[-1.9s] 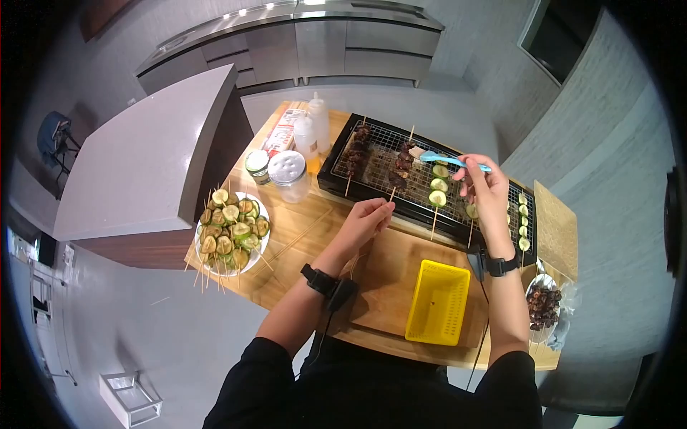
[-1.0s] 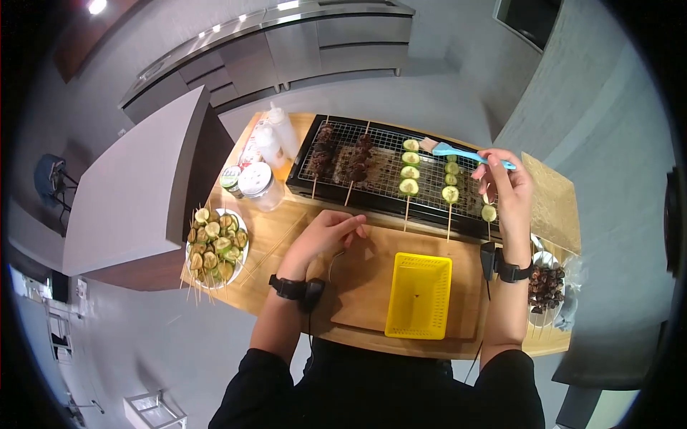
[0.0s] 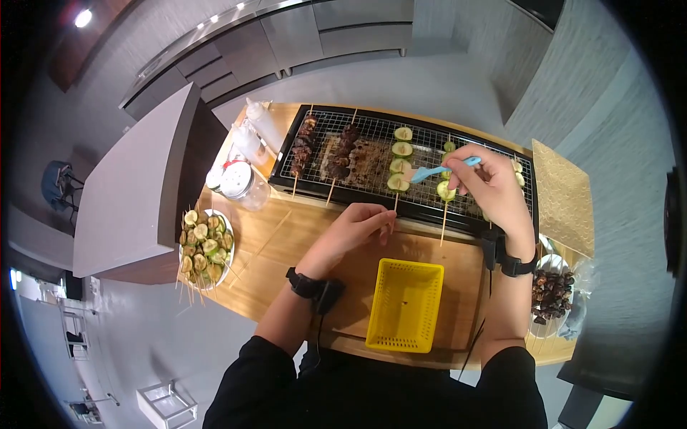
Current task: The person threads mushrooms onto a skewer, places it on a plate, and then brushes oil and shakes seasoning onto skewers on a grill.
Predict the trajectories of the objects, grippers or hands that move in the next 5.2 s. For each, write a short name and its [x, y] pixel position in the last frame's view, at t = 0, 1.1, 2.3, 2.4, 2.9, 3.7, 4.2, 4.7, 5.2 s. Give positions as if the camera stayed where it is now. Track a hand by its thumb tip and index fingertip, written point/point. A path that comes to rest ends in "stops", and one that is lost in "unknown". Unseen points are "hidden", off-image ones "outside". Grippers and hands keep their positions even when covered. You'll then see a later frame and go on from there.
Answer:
blue basting brush: [441, 169] [430, 163] [431, 133] [430, 132] [442, 127] [436, 146] [430, 164] [428, 159] [436, 150]
right hand: [453, 165]/[447, 163] [447, 160]/[439, 160] [443, 129]/[437, 128] [441, 129]/[436, 128] [458, 123]/[450, 122] [456, 137]/[446, 139] [447, 153]/[439, 158] [445, 151]/[437, 156] [449, 144]/[441, 147]

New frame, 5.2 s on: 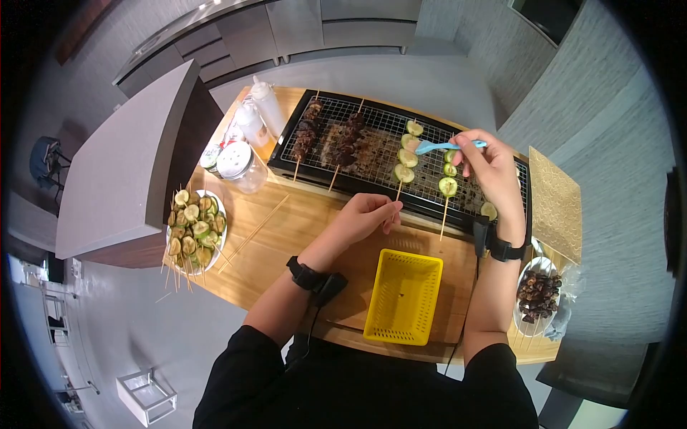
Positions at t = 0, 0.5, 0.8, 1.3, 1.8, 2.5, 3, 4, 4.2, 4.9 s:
blue basting brush: [447, 146] [447, 139] [441, 139] [444, 131] [450, 131] [455, 131] [455, 131] [516, 179] [513, 181] [497, 179]
left hand: [400, 203]/[396, 223] [400, 203]/[397, 223] [401, 203]/[397, 222] [401, 205]/[397, 224] [401, 204]/[399, 222] [400, 206]/[399, 220] [399, 205]/[397, 218] [439, 242]/[428, 237] [453, 239]/[446, 236] [456, 229]/[454, 227]
right hand: [460, 141]/[451, 144] [459, 138]/[452, 137] [453, 134]/[446, 134] [455, 132]/[449, 129] [464, 131]/[457, 130] [469, 130]/[462, 129] [470, 129]/[463, 128] [530, 178]/[522, 177] [527, 180]/[519, 177] [508, 175]/[500, 176]

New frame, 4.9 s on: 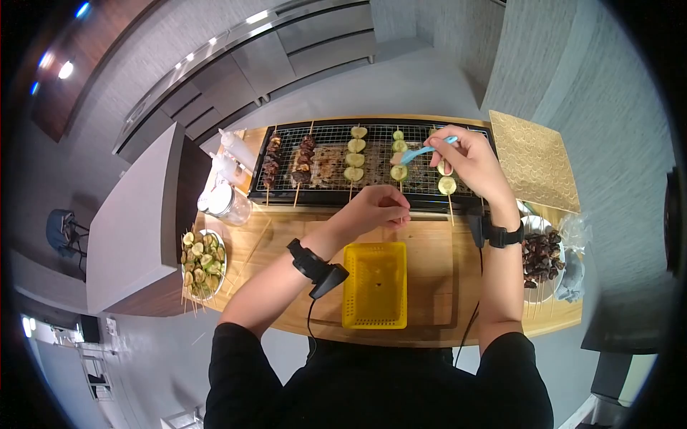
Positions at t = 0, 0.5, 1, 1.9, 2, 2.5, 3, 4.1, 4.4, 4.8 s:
blue basting brush: [425, 150] [434, 133] [434, 129] [422, 140] [422, 133] [417, 139] [424, 171] [476, 172] [473, 165] [468, 150]
left hand: [406, 209]/[407, 208] [406, 210]/[406, 208] [403, 209]/[404, 209] [406, 210]/[408, 212] [407, 210]/[409, 212] [405, 221]/[410, 225] [414, 249]/[417, 245] [455, 214]/[459, 213] stops
right hand: [433, 143]/[429, 146] [445, 127]/[438, 129] [450, 125]/[441, 127] [431, 135]/[425, 135] [432, 132]/[427, 131] [426, 139]/[421, 137] [433, 164]/[430, 168] [487, 159]/[483, 168] [484, 153]/[479, 163] [480, 142]/[474, 145]

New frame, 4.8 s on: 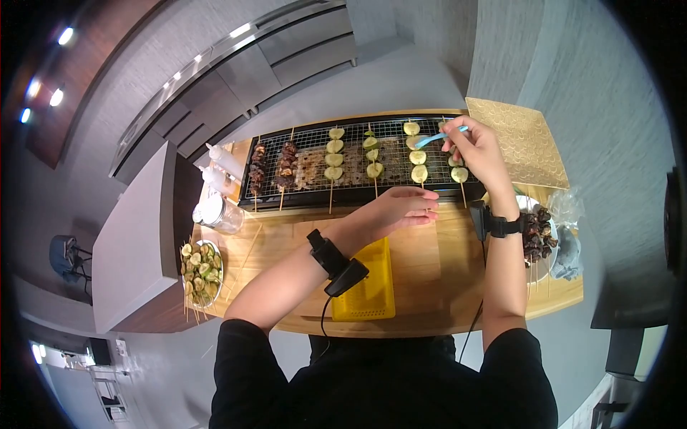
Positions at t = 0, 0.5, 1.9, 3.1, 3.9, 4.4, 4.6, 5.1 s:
blue basting brush: [438, 136] [430, 128] [435, 152] [426, 129] [479, 140] [486, 154] [482, 156] [483, 142]
left hand: [429, 201]/[436, 198] [430, 197]/[434, 194] [423, 197]/[428, 195] [433, 215]/[440, 219] [465, 222]/[469, 219] [459, 192]/[468, 194] stops
right hand: [449, 127]/[443, 130] [441, 128]/[435, 126] [449, 145]/[444, 149] [438, 127]/[432, 125] [498, 136]/[489, 137] [500, 148]/[493, 150] [496, 149]/[489, 151] [499, 137]/[491, 139]

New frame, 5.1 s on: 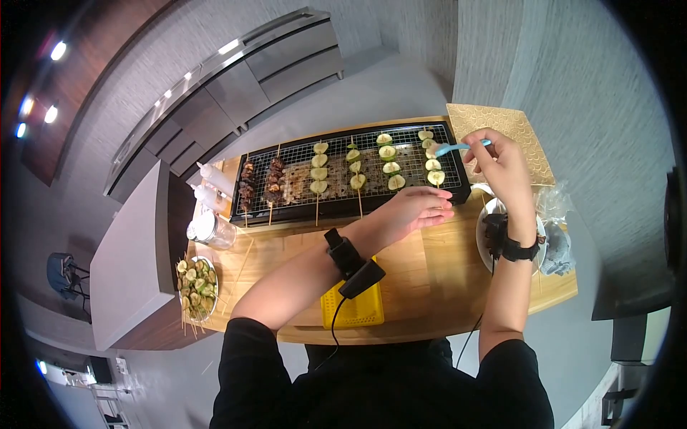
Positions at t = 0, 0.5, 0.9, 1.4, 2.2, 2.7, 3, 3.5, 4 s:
blue basting brush: [458, 147] [451, 132] [450, 134] [449, 138] [457, 176] [453, 142] [446, 137] [450, 141] [430, 265]
left hand: [442, 200]/[448, 198] [443, 198]/[448, 195] [442, 196]/[447, 193] [441, 200]/[447, 195] [445, 207]/[448, 205] [445, 212]/[448, 209] [447, 217]/[449, 213] [437, 236]/[445, 229] [263, 232]/[268, 232]
right hand: [473, 141]/[467, 143] [463, 132]/[459, 132] [462, 132]/[459, 132] [461, 134]/[458, 136] [472, 165]/[467, 168] [464, 138]/[460, 137] [457, 132]/[453, 130] [468, 144]/[464, 140] [478, 263]/[473, 256]

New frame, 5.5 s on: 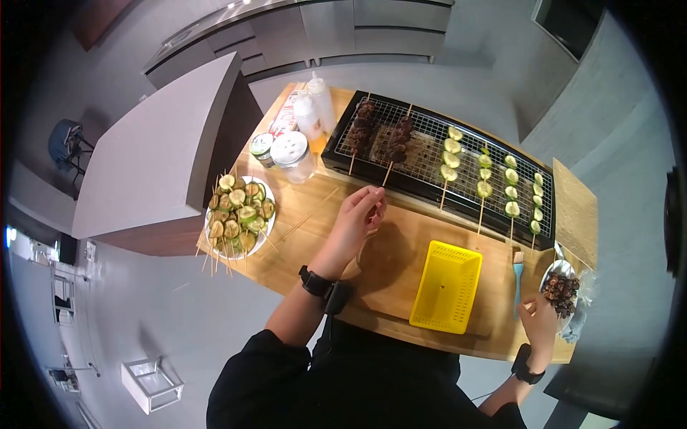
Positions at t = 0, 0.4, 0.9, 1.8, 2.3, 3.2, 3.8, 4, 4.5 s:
seasoning shaker jar with metal lid: [293, 157] [293, 157] [292, 156] [333, 119] [374, 125] [388, 132] [392, 113] [392, 101] [393, 104]
left hand: [379, 190]/[379, 200] [325, 171]/[327, 186] [324, 173]/[327, 185] [300, 161]/[306, 157] [333, 156]/[339, 135] [343, 160]/[343, 184] [353, 162]/[354, 181] stops
right hand: [521, 307]/[528, 304] [475, 226]/[478, 213] [297, 163]/[291, 135] [326, 143]/[333, 84] [352, 145]/[372, 92] [394, 159]/[381, 114] [395, 134]/[386, 95] [397, 122]/[388, 85] [395, 127]/[387, 85]

